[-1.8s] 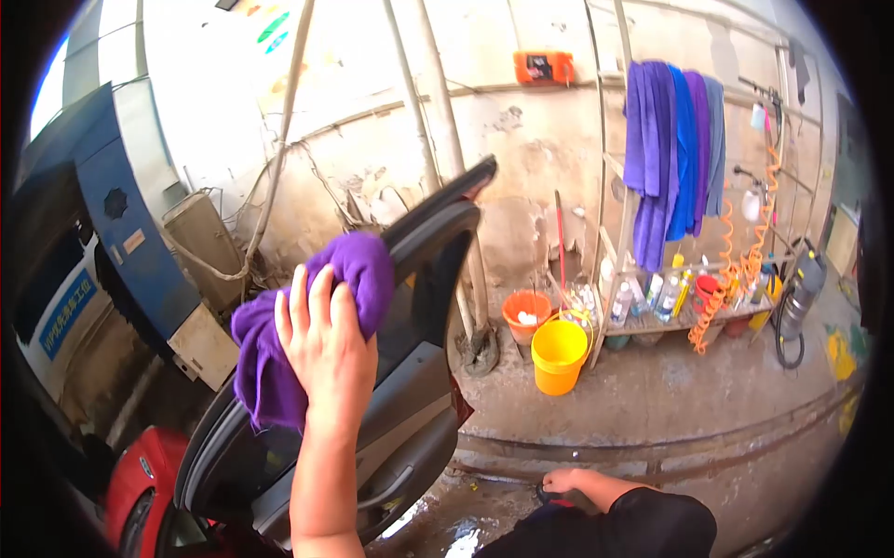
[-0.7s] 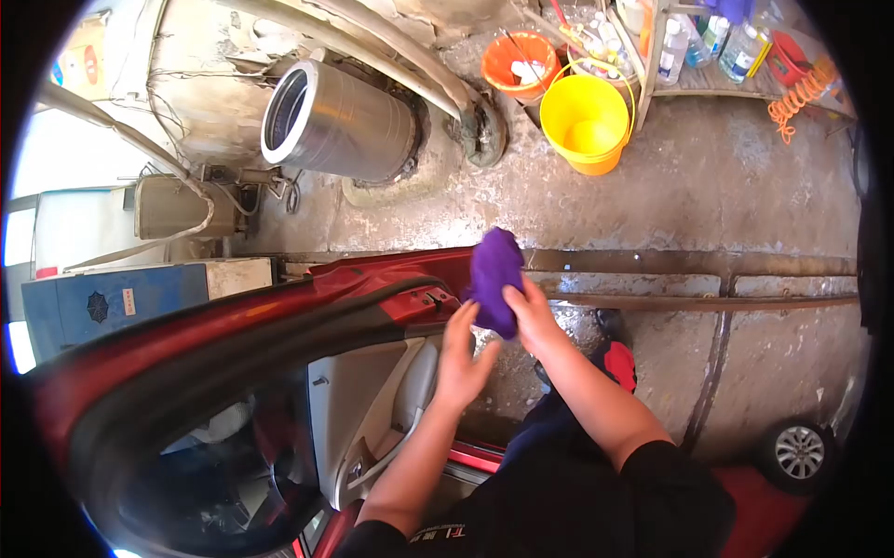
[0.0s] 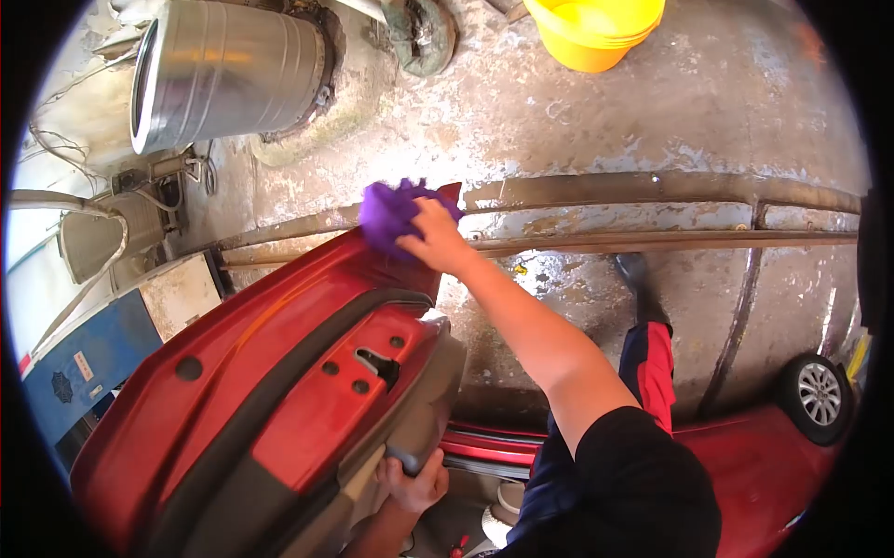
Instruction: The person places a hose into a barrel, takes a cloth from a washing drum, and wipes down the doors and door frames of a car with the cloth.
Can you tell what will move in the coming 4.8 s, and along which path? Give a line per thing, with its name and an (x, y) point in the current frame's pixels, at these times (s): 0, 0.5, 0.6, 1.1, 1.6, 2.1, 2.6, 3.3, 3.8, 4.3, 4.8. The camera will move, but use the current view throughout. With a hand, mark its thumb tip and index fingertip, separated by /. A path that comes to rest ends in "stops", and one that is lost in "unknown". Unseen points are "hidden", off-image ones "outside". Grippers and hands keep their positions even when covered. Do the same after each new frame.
purple cloth: (400, 216) (448, 290) (442, 277) (137, 444) (213, 353) outside outside outside (757, 541) hidden hidden
red front passenger car door: (300, 425) (325, 406) (322, 402) (284, 484) (242, 505) hidden outside outside hidden hidden hidden
left hand: (433, 464)/(438, 454) (433, 465)/(441, 460) (432, 465)/(438, 460) (436, 466)/(442, 456) (437, 475)/(439, 465) outside outside outside unknown
right hand: (400, 238)/(405, 218) (440, 299)/(440, 299) (436, 283)/(435, 282) (220, 514)/(182, 464) (240, 422)/(225, 368) outside unknown

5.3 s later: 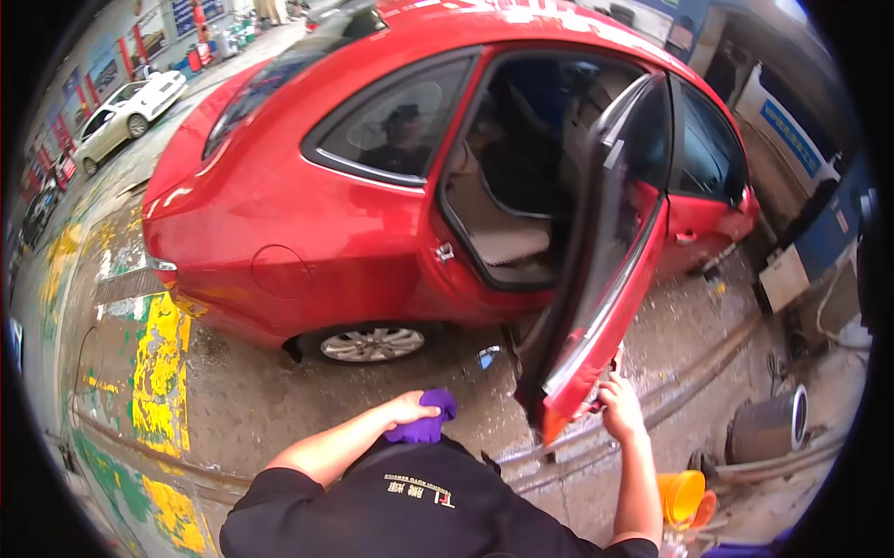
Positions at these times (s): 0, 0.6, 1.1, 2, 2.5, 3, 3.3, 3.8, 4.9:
purple cloth: (425, 416) (483, 401) (494, 365) (550, 278) (658, 126) (610, 63) (497, 63) (453, 254) (491, 286)
red rear car door: (603, 258) (690, 328) (702, 324) (664, 461) stops
left hand: (441, 411)/(443, 406) (498, 401)/(498, 396) (508, 364)/(508, 362) (523, 267)/(520, 257) (515, 240)/(515, 242) (503, 246)/(501, 251) (474, 271)/(474, 273) (429, 353)/(429, 354) (478, 336)/(478, 339)
right hand: (606, 403)/(599, 398) (720, 435)/(733, 437) (751, 451)/(752, 443) (570, 276)/(574, 276) (660, 122)/(669, 123) (607, 62)/(611, 57) (481, 72)/(492, 60) (440, 266)/(445, 254) (483, 292)/(486, 287)

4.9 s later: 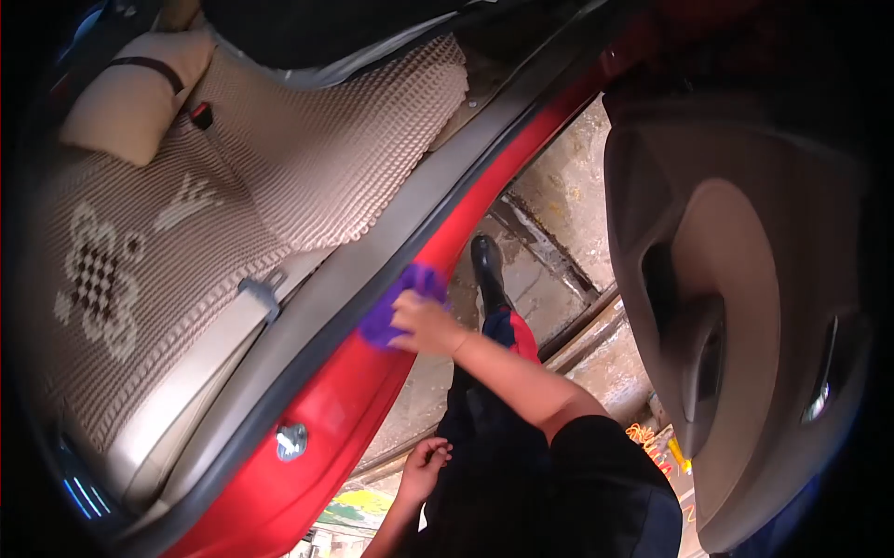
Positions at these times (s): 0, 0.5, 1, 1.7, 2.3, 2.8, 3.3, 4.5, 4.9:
purple cloth: (401, 306) (549, 135) (472, 253) (563, 78) (586, 386) hidden hidden (688, 505) (709, 513)
red rear car door: (747, 321) (747, 321) (747, 321) (747, 321) (747, 321) (747, 321) (747, 321) (778, 370) (784, 375)
left hand: (444, 450)/(446, 443) (395, 136)/(379, 112) (407, 109)/(375, 84) (407, 109)/(372, 87) (391, 155)/(368, 127) (482, 352)/(475, 337) (507, 341)/(500, 326) (687, 447)/(688, 434) (682, 431)/(679, 433)
right hand: (396, 346)/(396, 325) (549, 124)/(556, 119) (486, 225)/(486, 227) (578, 77)/(600, 77) (592, 429)/(596, 386) unknown

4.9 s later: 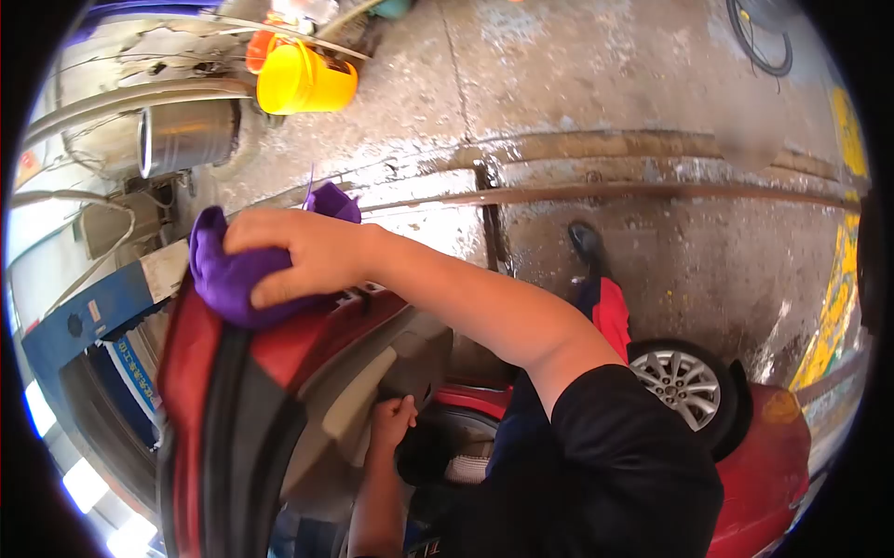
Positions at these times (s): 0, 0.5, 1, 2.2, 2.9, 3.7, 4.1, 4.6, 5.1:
purple cloth: (258, 265) (423, 272) (426, 291) (519, 491) (693, 508) hidden hidden hidden hidden
red rear car door: (307, 412) (317, 360) (316, 348) outside outside hidden hidden hidden hidden
left hand: (409, 398)/(414, 415) (403, 430)/(408, 440) (408, 407)/(415, 417) (551, 507)/(531, 482) (696, 516)/(685, 501) unknown
right hand: (261, 310)/(230, 260) (411, 271)/(415, 259) (418, 283)/(417, 285) unknown

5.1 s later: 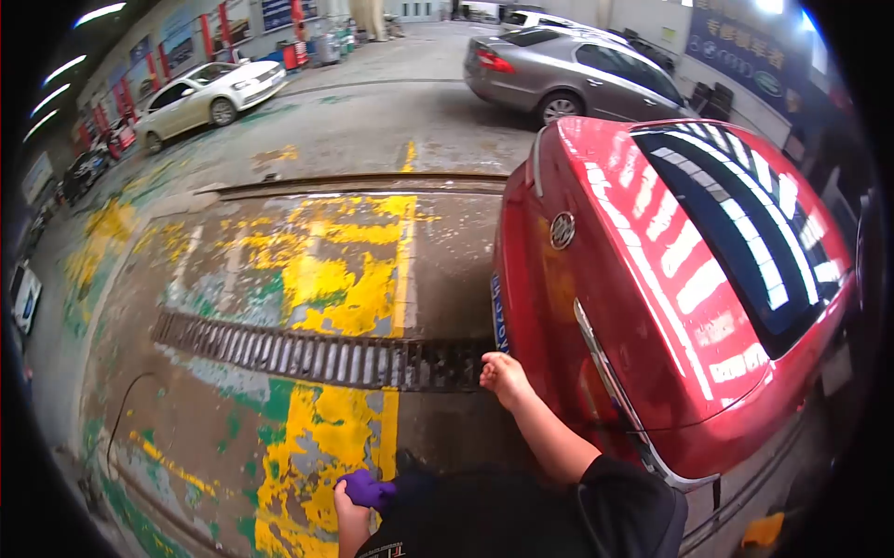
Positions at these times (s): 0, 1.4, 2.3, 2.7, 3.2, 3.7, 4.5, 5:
purple cloth: (367, 490) (462, 123) (564, 104) (619, 112) (644, 140) (624, 126) (632, 137) (646, 143)
red rear car door: hidden hidden (703, 155) (703, 155) (703, 155) (713, 175) (695, 160) (687, 135)
left hand: (340, 479)/(356, 469) (461, 120)/(463, 127) (566, 99)/(568, 103) (615, 120)/(614, 123) (669, 139)/(673, 139) (673, 162)/(677, 164) (661, 119)/(665, 121) (665, 98)/(668, 99)
right hand: (491, 357)/(485, 359) (466, 125)/(467, 128) (567, 106)/(568, 109) (625, 112)/(625, 116) (644, 136)/(643, 141) (627, 125)/(629, 131) (632, 134)/(633, 139) (646, 141)/(647, 145)

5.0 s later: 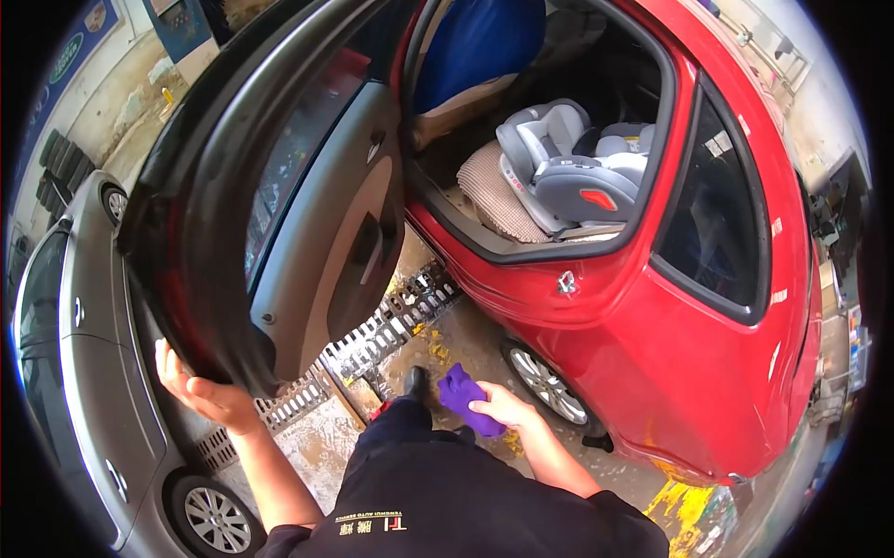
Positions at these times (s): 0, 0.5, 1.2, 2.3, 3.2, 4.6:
purple cloth: (469, 399) (442, 360) (447, 233) (392, 76) outside (576, 276)
red rear car door: (279, 209) (251, 198) (274, 183) stops
left hand: (195, 386)/(172, 343) (106, 322)/(115, 309) (453, 284)/(420, 239) (395, 80)/(389, 77) (612, 17)/(600, 3) (583, 284)/(579, 271)
right hand: (471, 405)/(462, 392) (446, 366)/(439, 357) (449, 223)/(443, 207) (504, 230)/(500, 233) (526, 270)/(522, 267) (522, 411)/(522, 406)

